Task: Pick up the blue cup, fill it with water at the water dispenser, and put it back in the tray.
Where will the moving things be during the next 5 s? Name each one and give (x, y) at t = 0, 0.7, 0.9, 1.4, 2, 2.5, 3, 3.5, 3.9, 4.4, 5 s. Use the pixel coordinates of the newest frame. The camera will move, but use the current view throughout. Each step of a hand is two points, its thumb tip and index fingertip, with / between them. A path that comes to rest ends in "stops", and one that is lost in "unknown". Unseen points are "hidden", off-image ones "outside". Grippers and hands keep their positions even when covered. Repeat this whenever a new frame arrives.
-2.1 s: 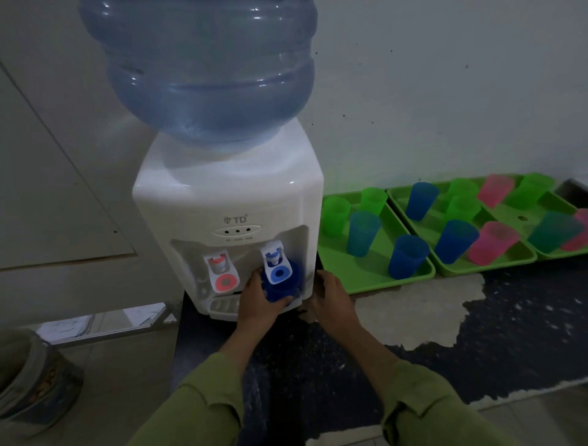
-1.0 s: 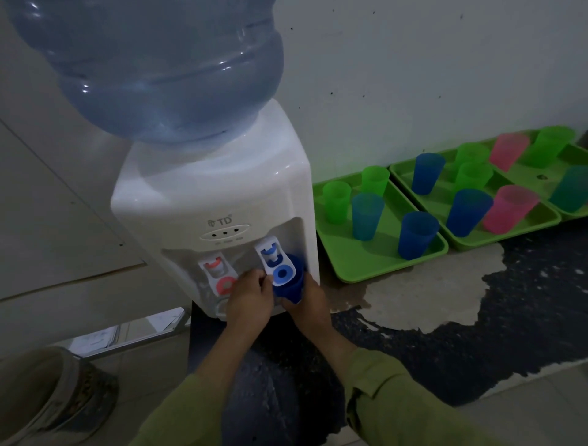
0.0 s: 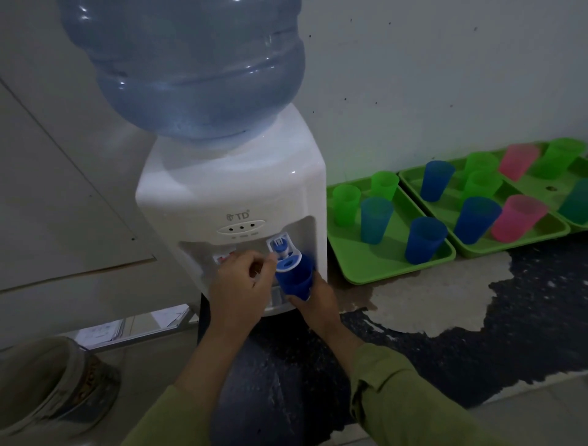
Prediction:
dark blue plastic cup: (296, 279) (296, 278) (296, 277) (296, 278) (296, 278) (296, 278) (297, 278) (299, 280) (300, 283) (298, 282) (305, 293)
left hand: (271, 253)/(268, 272) (269, 207)/(253, 176) (269, 207)/(254, 176) (270, 206)/(256, 177) (269, 206)/(256, 176) (268, 211)/(254, 176) (276, 253)/(264, 255) (277, 262)/(280, 273) (279, 266)/(280, 278) (279, 264)/(273, 272) (302, 312)/(285, 286)
right hand: (287, 296)/(299, 273) (288, 296)/(300, 274) (288, 296)/(300, 274) (288, 295)/(301, 275) (287, 295)/(301, 272) (286, 296)/(300, 273) (285, 297)/(299, 271) (287, 296)/(300, 274) (289, 298)/(300, 274) (289, 298)/(300, 275) (299, 316)/(310, 290)

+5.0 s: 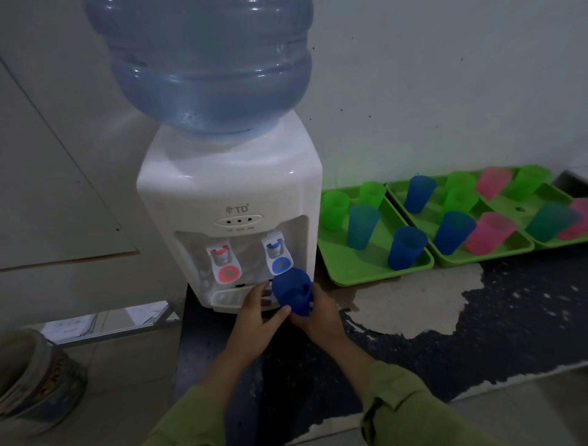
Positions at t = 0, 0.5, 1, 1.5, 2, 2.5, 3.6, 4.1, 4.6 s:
dark blue plastic cup: (293, 291) (331, 295) (357, 247) (351, 257) stops
light blue plastic cup: (362, 226) (362, 226) (362, 226) (362, 226) (362, 226) (363, 224) (383, 203) (350, 258) (264, 304)
left hand: (290, 307)/(275, 282) (347, 310)/(325, 276) (377, 250)/(348, 231) (371, 260)/(341, 244) (376, 242)/(342, 225) (380, 225)/(351, 201) (407, 202)/(372, 174) (340, 267)/(325, 243) (218, 292)/(214, 281)
right hand: (286, 312)/(298, 288) (331, 318)/(335, 285) (391, 312)/(390, 277) (397, 303)/(389, 273) (397, 241)/(392, 227) (399, 219)/(404, 218) (388, 221)/(390, 187) (346, 281)/(358, 246) (264, 332)/(270, 312)

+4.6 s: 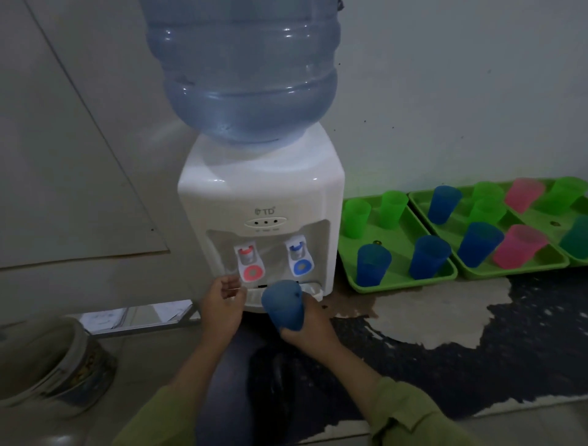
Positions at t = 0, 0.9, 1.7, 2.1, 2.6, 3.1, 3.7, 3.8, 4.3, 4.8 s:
light blue plastic cup: (284, 304) (260, 284) stops
left hand: (243, 288)/(239, 279) (244, 272)/(243, 277) (225, 255)/(230, 270) (215, 253)/(196, 240) (217, 240)/(203, 227) (217, 241)/(202, 227) (217, 241)/(202, 227) (217, 241)/(202, 227) (216, 241)/(201, 227) (220, 243)/(206, 228)
right hand: (284, 329)/(290, 312) (251, 297)/(261, 271) (249, 299)/(263, 271) (246, 298)/(260, 273) stops

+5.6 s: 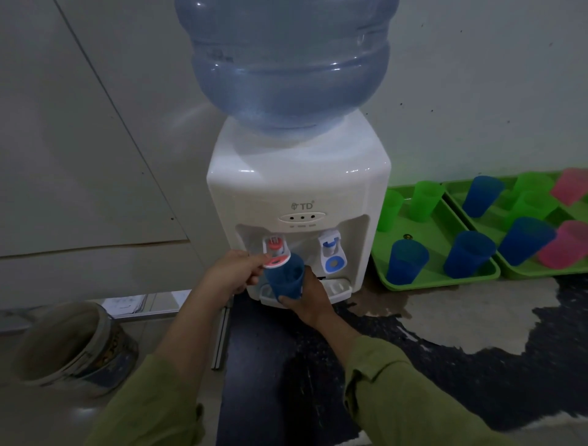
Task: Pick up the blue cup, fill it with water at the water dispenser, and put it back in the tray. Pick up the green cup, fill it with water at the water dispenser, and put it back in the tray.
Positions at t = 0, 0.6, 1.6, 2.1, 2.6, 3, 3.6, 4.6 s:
light blue plastic cup: (286, 278) (287, 281) (298, 300) (353, 303) (449, 214) (438, 211) (423, 228) (422, 229)
green plastic cup: (425, 200) (425, 200) (425, 200) (425, 200) (425, 200) (425, 200) (425, 200) (433, 189)
red and white tap lever: (276, 257) (280, 269) (281, 263) stops
left hand: (273, 256)/(263, 264) (272, 266)/(270, 278) (307, 319)/(289, 286) (374, 320)/(350, 277) (485, 210)/(434, 189) (459, 213)/(426, 198) (443, 232)/(412, 216) (429, 212)/(408, 195)
right hand: (277, 299)/(291, 268) (276, 297)/(290, 265) (291, 324)/(301, 298) (355, 330)/(360, 292) (475, 230)/(474, 217) (481, 212)/(472, 209) (463, 223)/(455, 217) (438, 191)/(444, 188)

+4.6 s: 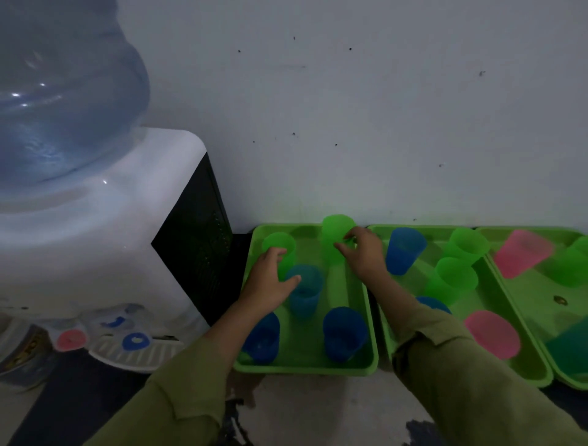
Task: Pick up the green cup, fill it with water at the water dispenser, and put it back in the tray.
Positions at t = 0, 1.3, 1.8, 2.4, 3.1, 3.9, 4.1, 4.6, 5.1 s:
green plastic cup: (336, 238) (146, 398) (145, 364) (140, 356) (146, 354) (153, 348) (156, 347) (153, 348) (147, 353)
blue and white tap lever: (130, 336) (130, 336) (130, 336) (130, 336) (104, 353) (105, 338) stops
left hand: (299, 276)/(285, 249) (103, 431)/(106, 384) (91, 364)/(103, 339) (123, 376)/(124, 340) (144, 370)/(133, 336) (148, 370)/(141, 322) (148, 366)/(143, 322) (144, 371)/(143, 323) (150, 371)/(144, 329)
right hand: (335, 244)/(346, 240) (110, 419)/(158, 373) (110, 377)/(155, 345) (131, 365)/(153, 341) (123, 352)/(130, 379) (140, 301)/(172, 265) (144, 300)/(173, 271) stops

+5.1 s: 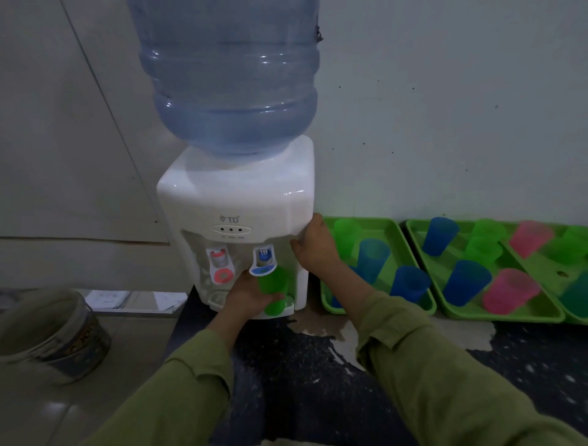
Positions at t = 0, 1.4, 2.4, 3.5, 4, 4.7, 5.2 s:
green plastic cup: (273, 291) (271, 290) (271, 293) (275, 303) (300, 321) (392, 234) (400, 221)
left hand: (286, 296)/(272, 272) (282, 295)/(266, 273) (283, 299)/(266, 273) (284, 316)/(270, 291) (307, 339)/(295, 303) (367, 242)/(355, 229) (334, 248)/(325, 244)
right hand: (295, 240)/(309, 224) (294, 240)/(308, 223) (274, 265)/(293, 272) (301, 314)/(305, 301) (299, 354)/(314, 310) (381, 258)/(397, 234) (391, 239)/(402, 223)

